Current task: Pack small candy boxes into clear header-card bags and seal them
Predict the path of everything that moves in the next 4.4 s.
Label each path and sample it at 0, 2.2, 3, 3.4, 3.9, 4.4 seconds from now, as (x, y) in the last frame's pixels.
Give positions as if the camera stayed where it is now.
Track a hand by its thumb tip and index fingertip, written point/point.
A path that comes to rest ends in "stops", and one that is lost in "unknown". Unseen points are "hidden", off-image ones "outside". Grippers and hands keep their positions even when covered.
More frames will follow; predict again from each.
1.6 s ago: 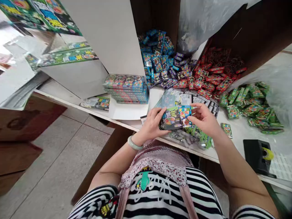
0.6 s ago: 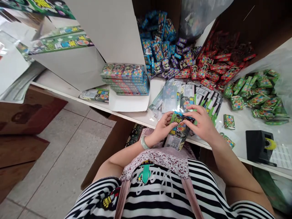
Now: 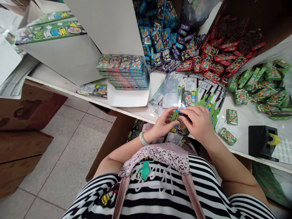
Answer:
left hand: (179, 123)/(178, 109) (177, 116)/(175, 113) (181, 110)/(175, 111) (178, 111)/(175, 110) (180, 119)/(180, 112) (181, 118)/(180, 112)
right hand: (180, 116)/(178, 112) (189, 118)/(190, 117) (185, 114)/(187, 116) (186, 111)/(186, 113) (187, 109)/(186, 111) (187, 109)/(187, 111)

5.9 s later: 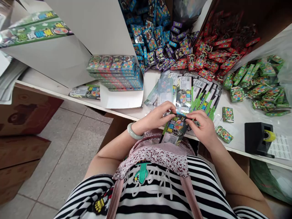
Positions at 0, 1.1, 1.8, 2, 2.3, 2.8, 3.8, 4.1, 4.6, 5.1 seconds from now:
small blue candy box: (181, 114) (177, 114) (175, 113) (175, 113) (174, 114) (173, 114) (176, 114) (175, 116) (178, 112) (177, 110)
left hand: (175, 116)/(176, 115) (172, 113)/(171, 113) (171, 112)/(169, 111) (171, 113)/(169, 112) (170, 113)/(167, 116) (170, 114)/(169, 115) (171, 118)/(172, 111) (170, 120)/(168, 117) (173, 113)/(171, 111) (172, 112)/(171, 109)
right hand: (187, 119)/(185, 118) (183, 119)/(182, 118) (183, 118)/(175, 116) (182, 118)/(175, 116) (182, 119)/(174, 117) (182, 118)/(174, 116) (184, 118)/(180, 117) (182, 119)/(179, 119) (207, 116)/(204, 111) (230, 121)/(227, 118)

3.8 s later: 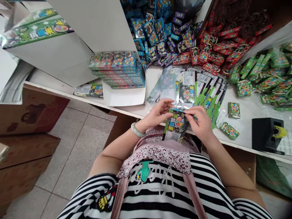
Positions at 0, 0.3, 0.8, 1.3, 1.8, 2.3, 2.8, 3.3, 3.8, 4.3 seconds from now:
clear bag with black-green printed card: (176, 125) (179, 126) (187, 122) (187, 122) (187, 122) (191, 122) (175, 123) (174, 123) (77, 62) (102, 53)
small blue candy box: (179, 110) (178, 112) (181, 108) (180, 106) (181, 106) (186, 109) (166, 100) (134, 86) (76, 60) hidden
left hand: (174, 114)/(175, 107) (173, 116)/(172, 113) (176, 109)/(174, 107) (175, 108)/(174, 105) (173, 108)/(174, 105) (182, 109)/(179, 108) (177, 108)/(177, 109) (181, 112)/(176, 105) (99, 84)/(97, 68) (121, 69)/(120, 57)
right hand: (187, 114)/(184, 113) (185, 115)/(182, 115) (212, 112)/(208, 107) (236, 117)/(233, 114) (235, 115)/(234, 113) (239, 113)/(238, 115) (182, 107)/(184, 109) (180, 107)/(182, 106) (186, 99)/(185, 99) (182, 108)/(183, 108)

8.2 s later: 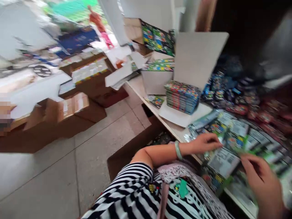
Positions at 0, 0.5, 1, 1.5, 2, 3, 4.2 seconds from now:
clear bag with black-green printed card: (219, 170) (224, 169) (225, 169) (226, 171) (224, 169) (226, 170) (226, 173)
left hand: (224, 150)/(217, 147) (230, 151)/(223, 148) (230, 152)/(224, 152) (226, 154)/(226, 149) (226, 151)/(222, 146) (227, 151)/(225, 148) (239, 163)/(235, 155)

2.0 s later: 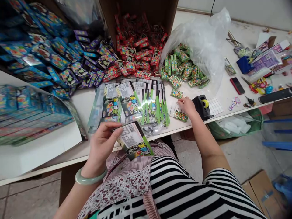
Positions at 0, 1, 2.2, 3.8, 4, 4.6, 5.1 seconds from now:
clear bag with black-green printed card: (135, 141) (135, 141) (134, 145) hidden (119, 106) (123, 110) (123, 121)
small green candy box: (177, 94) (177, 94) (177, 94) (171, 94) (170, 95) (146, 100) (135, 115)
left hand: (122, 128)/(118, 126) (121, 128)/(121, 127) (130, 131)/(126, 126) unknown
right hand: (179, 102)/(178, 102) (177, 102)/(181, 105) (126, 127)/(125, 128) (172, 101)/(170, 88) (172, 102)/(168, 91) (149, 110)/(144, 88) (143, 119)/(129, 102)

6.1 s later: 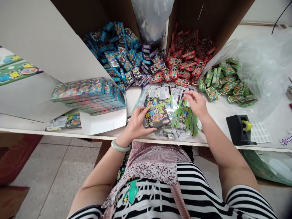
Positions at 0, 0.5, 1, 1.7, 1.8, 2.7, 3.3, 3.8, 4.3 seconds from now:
clear bag with black-green printed card: (156, 116) (152, 115) (156, 112) (158, 120) (159, 119) (161, 121) (152, 114) (142, 114) (146, 111)
small red candy box: hidden (184, 81) (181, 100) (175, 116) (175, 113) (175, 114) hidden hidden hidden
small purple candy box: hidden hidden hidden hidden hidden hidden hidden (156, 67) (172, 102)
left hand: (157, 129)/(152, 106) (152, 127)/(145, 105) (157, 125)/(149, 103) (158, 132)/(153, 109) (157, 131)/(151, 108) (160, 134)/(155, 110) (154, 128)/(144, 106) (146, 130)/(133, 105) (149, 128)/(138, 104)
right hand: (184, 97)/(180, 95) (186, 82)/(188, 81) (183, 108)/(185, 96) (176, 120)/(179, 107) (178, 116)/(181, 102) (173, 113)/(172, 104) (164, 96)/(163, 100) (155, 67)/(156, 63) (173, 100)/(172, 94)

